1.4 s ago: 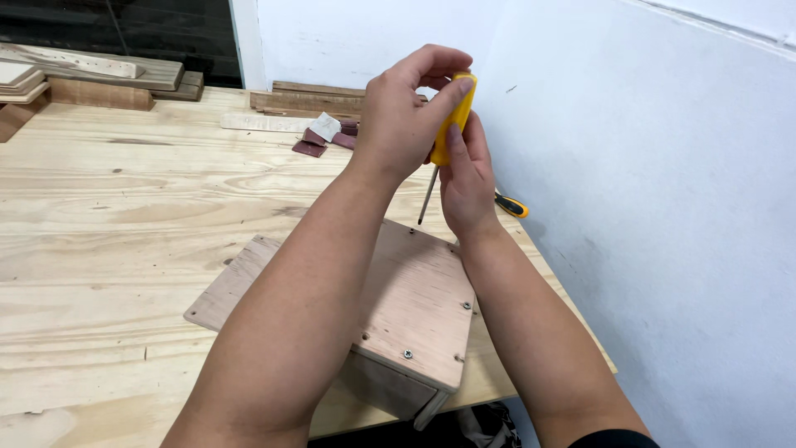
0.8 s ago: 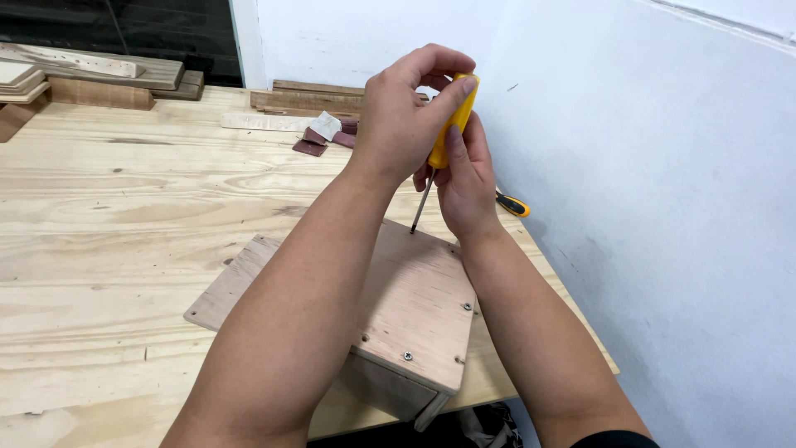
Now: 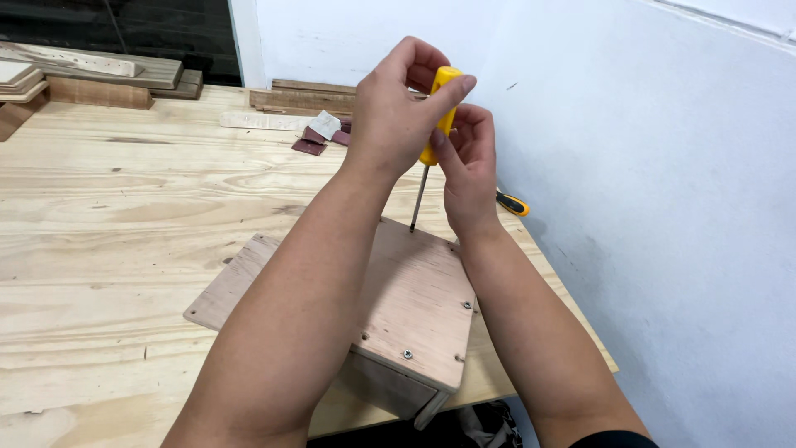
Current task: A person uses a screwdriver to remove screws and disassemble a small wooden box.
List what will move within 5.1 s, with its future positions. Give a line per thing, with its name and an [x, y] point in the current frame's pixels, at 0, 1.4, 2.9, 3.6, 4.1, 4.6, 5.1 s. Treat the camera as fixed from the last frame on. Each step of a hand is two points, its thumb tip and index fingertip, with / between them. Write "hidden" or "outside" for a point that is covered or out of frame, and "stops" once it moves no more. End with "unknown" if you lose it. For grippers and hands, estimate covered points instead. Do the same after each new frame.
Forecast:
left hand: [469, 81]/[447, 78] [466, 64]/[459, 77] [466, 77]/[474, 68] [470, 87]/[463, 68] [465, 88]/[464, 64] [461, 78]/[465, 61] [449, 78]/[464, 62]
right hand: [436, 129]/[447, 117] [447, 127]/[433, 121] [462, 123]/[435, 120] [437, 130]/[444, 111] [438, 128]/[442, 112] [443, 123]/[431, 116] [451, 122]/[431, 112]

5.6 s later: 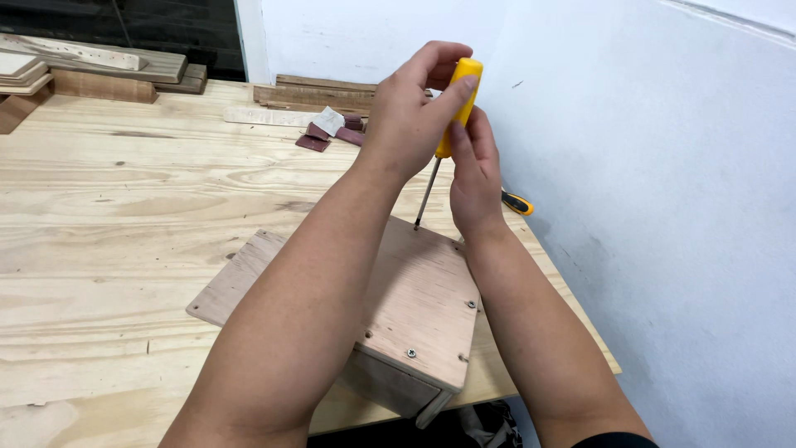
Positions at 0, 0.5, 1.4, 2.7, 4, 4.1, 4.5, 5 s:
yellow-handled screwdriver: [451, 132] [448, 133] [446, 132] [410, 120] [410, 109] [411, 108] [392, 118] [400, 122]
left hand: [468, 79]/[473, 60] [472, 90]/[470, 61] [469, 83]/[464, 65] [441, 74]/[419, 64] [427, 84]/[412, 48] [427, 82]/[409, 41] [462, 19]/[441, 64] outside/[415, 48]
right hand: [457, 119]/[442, 104] [440, 127]/[443, 106] [451, 120]/[438, 107] [404, 160]/[397, 163] [391, 136]/[406, 108] [389, 137]/[405, 115] [378, 124]/[404, 124] [359, 129]/[368, 116]

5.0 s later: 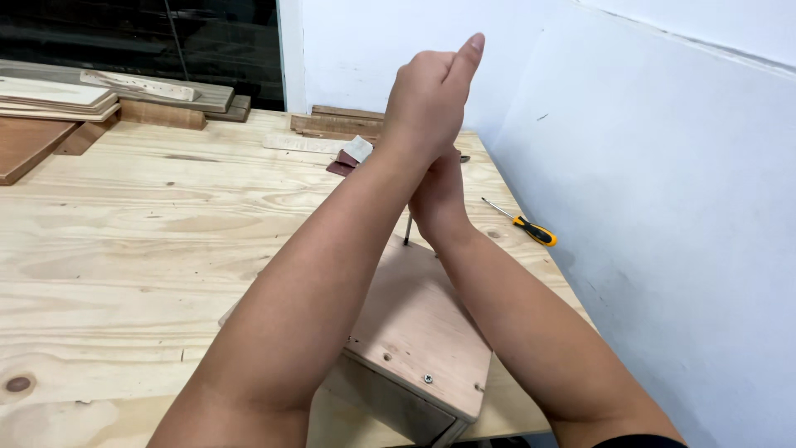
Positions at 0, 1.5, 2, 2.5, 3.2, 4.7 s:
left hand: [479, 38]/[439, 91] [480, 48]/[467, 106] [492, 46]/[432, 99] [453, 51]/[440, 112] [472, 42]/[456, 101] [501, 63]/[463, 106]
right hand: [386, 161]/[394, 149] [392, 165]/[418, 174] [388, 170]/[418, 168] [399, 166]/[403, 167] [400, 175]/[423, 181] [402, 178]/[401, 178]

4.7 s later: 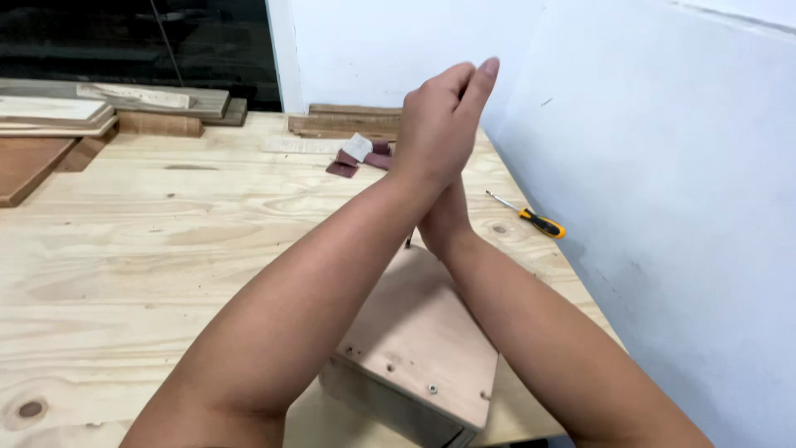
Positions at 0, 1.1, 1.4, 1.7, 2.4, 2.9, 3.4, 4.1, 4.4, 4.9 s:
yellow-handled screwdriver: [429, 168] [447, 154] [520, 271] [506, 297] [485, 296] [469, 302] [484, 316] [476, 318] [469, 319] [461, 319]
left hand: [492, 63]/[454, 110] [501, 102]/[481, 133] [616, 239]/[630, 264] [580, 253]/[593, 279] [639, 194]/[528, 261] [569, 181]/[515, 230] [660, 242]/[524, 294] [624, 178]/[560, 269] [554, 171]/[533, 243] [589, 226]/[552, 277]
right hand: [398, 183]/[398, 183] [393, 192]/[423, 202] [468, 305]/[502, 319] [451, 313]/[482, 321] [462, 340]/[468, 320] [440, 316]/[470, 319] [448, 346]/[469, 330] [445, 347]/[456, 336] [457, 322]/[456, 299] [468, 269]/[459, 238]

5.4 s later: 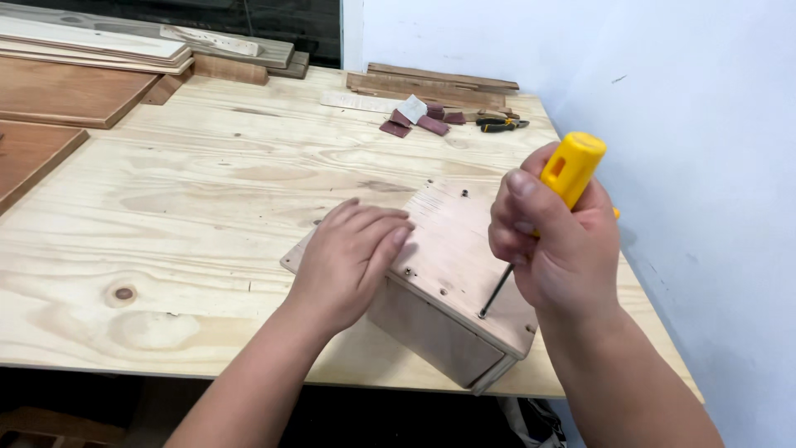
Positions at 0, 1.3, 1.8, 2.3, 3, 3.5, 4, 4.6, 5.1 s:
yellow-handled screwdriver: [544, 212] [467, 181] [437, 172] [447, 172] [455, 189] [473, 190] [464, 199] [472, 203] [456, 222]
left hand: [401, 234]/[412, 232] [387, 266]/[401, 274] [383, 258]/[405, 247] [383, 260]/[403, 249] [385, 262]/[404, 261] [384, 263]/[406, 255] [391, 260]/[415, 264] [393, 258]/[418, 261] [401, 259]/[421, 266]
right hand: [515, 178]/[537, 185] [498, 60]/[503, 121] [453, 83]/[454, 107] [457, 167]/[451, 148] [438, 187]/[520, 164] [497, 203]/[501, 185] [462, 232]/[511, 179] [462, 218]/[522, 186] [453, 182]/[496, 200]

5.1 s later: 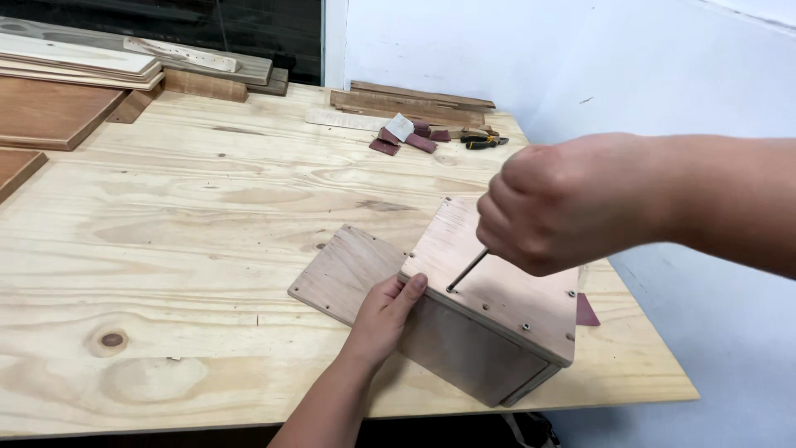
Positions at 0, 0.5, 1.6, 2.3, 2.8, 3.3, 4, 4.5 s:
yellow-handled screwdriver: [500, 239] [485, 241] [503, 214] [510, 209] [505, 231] [493, 242] [511, 233] [502, 225]
left hand: [424, 276]/[439, 281] [476, 257]/[484, 257] [436, 313]/[437, 260] [436, 292]/[425, 262] [438, 290]/[450, 284] [438, 290]/[449, 279] [437, 289]/[451, 276] [433, 287]/[445, 274]
right hand: [498, 201]/[538, 217] [448, 211]/[503, 200] [514, 232]/[554, 185] [493, 232]/[555, 212] [500, 229]/[549, 203] [502, 203]/[534, 211] [508, 234]/[551, 209] [496, 233]/[535, 216]

